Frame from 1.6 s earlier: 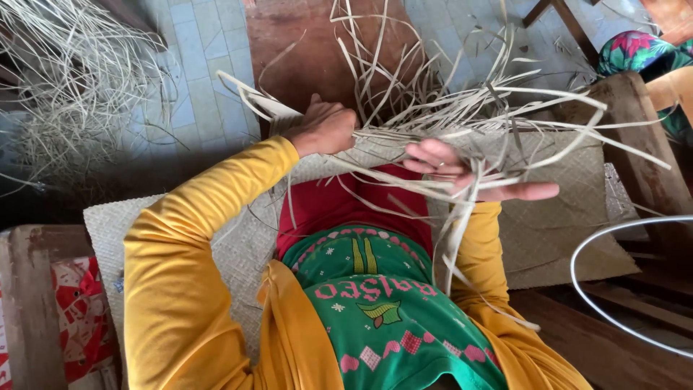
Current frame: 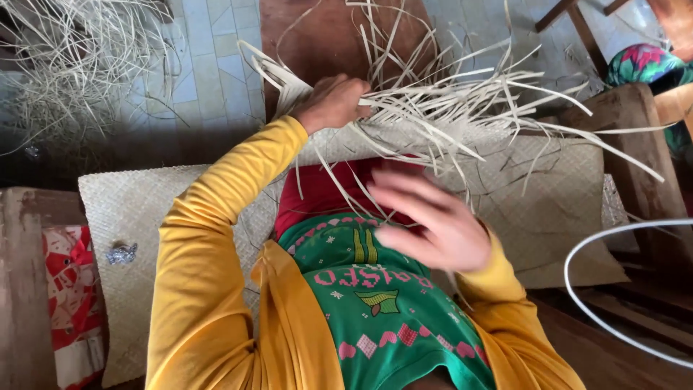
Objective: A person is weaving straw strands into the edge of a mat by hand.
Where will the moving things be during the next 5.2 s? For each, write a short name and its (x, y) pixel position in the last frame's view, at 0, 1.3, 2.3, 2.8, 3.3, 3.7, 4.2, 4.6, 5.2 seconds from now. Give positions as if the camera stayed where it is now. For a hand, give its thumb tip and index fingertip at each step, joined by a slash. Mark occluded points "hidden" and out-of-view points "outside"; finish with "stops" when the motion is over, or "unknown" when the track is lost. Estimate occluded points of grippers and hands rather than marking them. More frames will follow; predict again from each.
partly woven straw mat with loose strands: (381, 135) (395, 132) (391, 142) (376, 147) (376, 143) (375, 142) (367, 141) stops
left hand: (367, 113)/(356, 106) outside/(435, 12) (377, 185)/(371, 168) (372, 183)/(365, 179) (371, 193)/(365, 184) (337, 207)/(338, 190) (241, 221)/(264, 197) (295, 249)/(299, 250) (244, 220)/(250, 198)
right hand: (380, 241)/(375, 192) (353, 183)/(355, 140) (343, 144)/(334, 129) (333, 119)/(332, 110) (342, 98)/(339, 96) (344, 107)/(341, 104) (342, 96)/(340, 94) (344, 91)/(340, 84) (336, 93)/(337, 91)

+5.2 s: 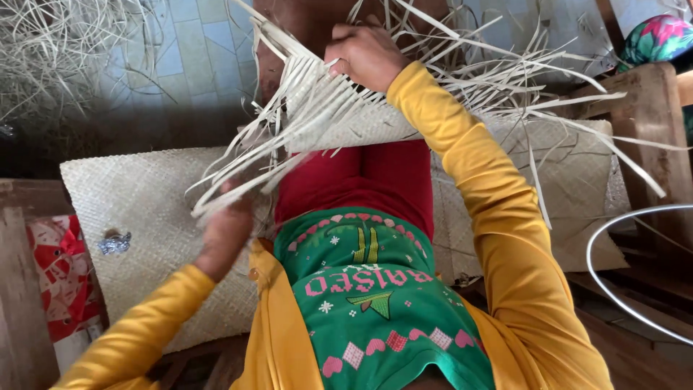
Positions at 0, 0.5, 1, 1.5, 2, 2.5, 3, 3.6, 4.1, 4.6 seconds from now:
left hand: (240, 206)/(245, 183) (287, 133)/(290, 129) (305, 83)/(305, 77) (315, 87)/(318, 47) (312, 65)/(311, 77) (297, 62)/(300, 74) (310, 59)/(315, 53) (352, 80)/(367, 77) (355, 88)/(352, 89) (354, 95)/(352, 93)

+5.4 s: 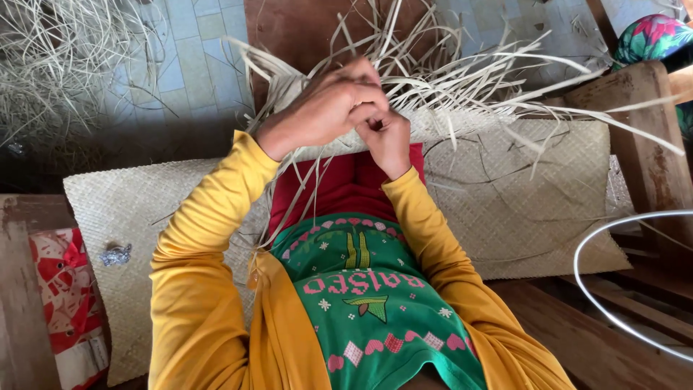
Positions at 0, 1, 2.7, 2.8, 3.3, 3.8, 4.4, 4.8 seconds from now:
left hand: (373, 110)/(376, 118) (362, 79)/(366, 74) (224, 35)/(226, 34) (224, 29)/(238, 22) (323, 100)/(324, 93) (306, 71)/(309, 78) (301, 68)/(304, 70) (321, 79)/(341, 79)
right hand: (361, 122)/(368, 126) (362, 134)/(365, 129) (355, 128)/(354, 124) (355, 128)/(353, 122) (355, 122)/(352, 115) (394, 75)/(391, 72) (392, 89)/(389, 84) (356, 108)/(349, 103)

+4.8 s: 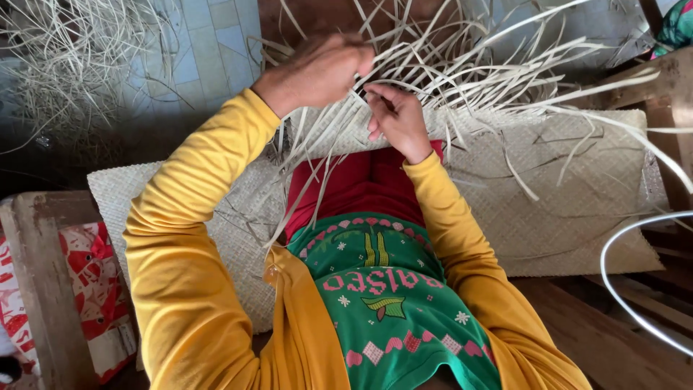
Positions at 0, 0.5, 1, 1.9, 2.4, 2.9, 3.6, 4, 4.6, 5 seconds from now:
left hand: (334, 73)/(355, 72) (343, 86)/(344, 89) (343, 90)/(337, 99) (351, 101)/(346, 105) (349, 99)/(343, 108) (349, 89)/(344, 97) (346, 89)/(333, 100) (341, 87)/(342, 97) (342, 99)/(342, 99) (335, 87)/(343, 96)
right hand: (371, 103)/(364, 97) (363, 98)/(357, 101) (367, 93)/(368, 105) (374, 95)/(371, 101) (373, 101)/(368, 103) (360, 100)/(366, 91) (361, 94)/(365, 83) (362, 92)/(368, 88) (341, 129)/(338, 120) (374, 122)/(372, 109)

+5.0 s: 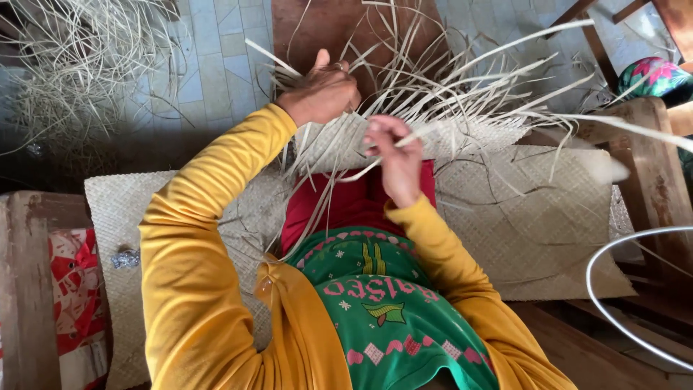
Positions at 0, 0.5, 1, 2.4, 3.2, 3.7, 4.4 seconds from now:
left hand: (337, 103)/(344, 112) (339, 109)/(351, 116) (343, 115)/(339, 122) (356, 127)/(345, 126) (355, 119)/(349, 126) (353, 120)/(342, 125) (356, 125)/(346, 126)
right hand: (376, 135)/(375, 123) (350, 131)/(347, 130) (394, 112)/(392, 106) (358, 146)/(356, 136) (364, 140)/(356, 135) (366, 138)/(360, 134) (383, 122)/(383, 117)

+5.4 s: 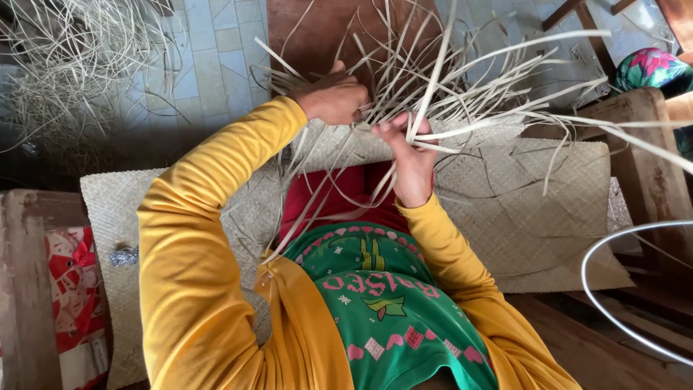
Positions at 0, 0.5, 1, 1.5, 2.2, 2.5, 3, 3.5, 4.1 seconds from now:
left hand: (351, 115)/(341, 117) (359, 116)/(352, 121) (357, 117)/(351, 125) (353, 122)/(349, 121) (357, 119)/(356, 119) (358, 119)/(355, 120) (361, 121)/(352, 122) stops
right hand: (382, 131)/(390, 123) (359, 146)/(357, 142) (362, 145)/(359, 141) (387, 128)/(383, 121) (382, 125)/(385, 123) (362, 146)/(360, 148) (375, 145)/(378, 139) (365, 144)/(363, 140) (390, 122)/(387, 121)

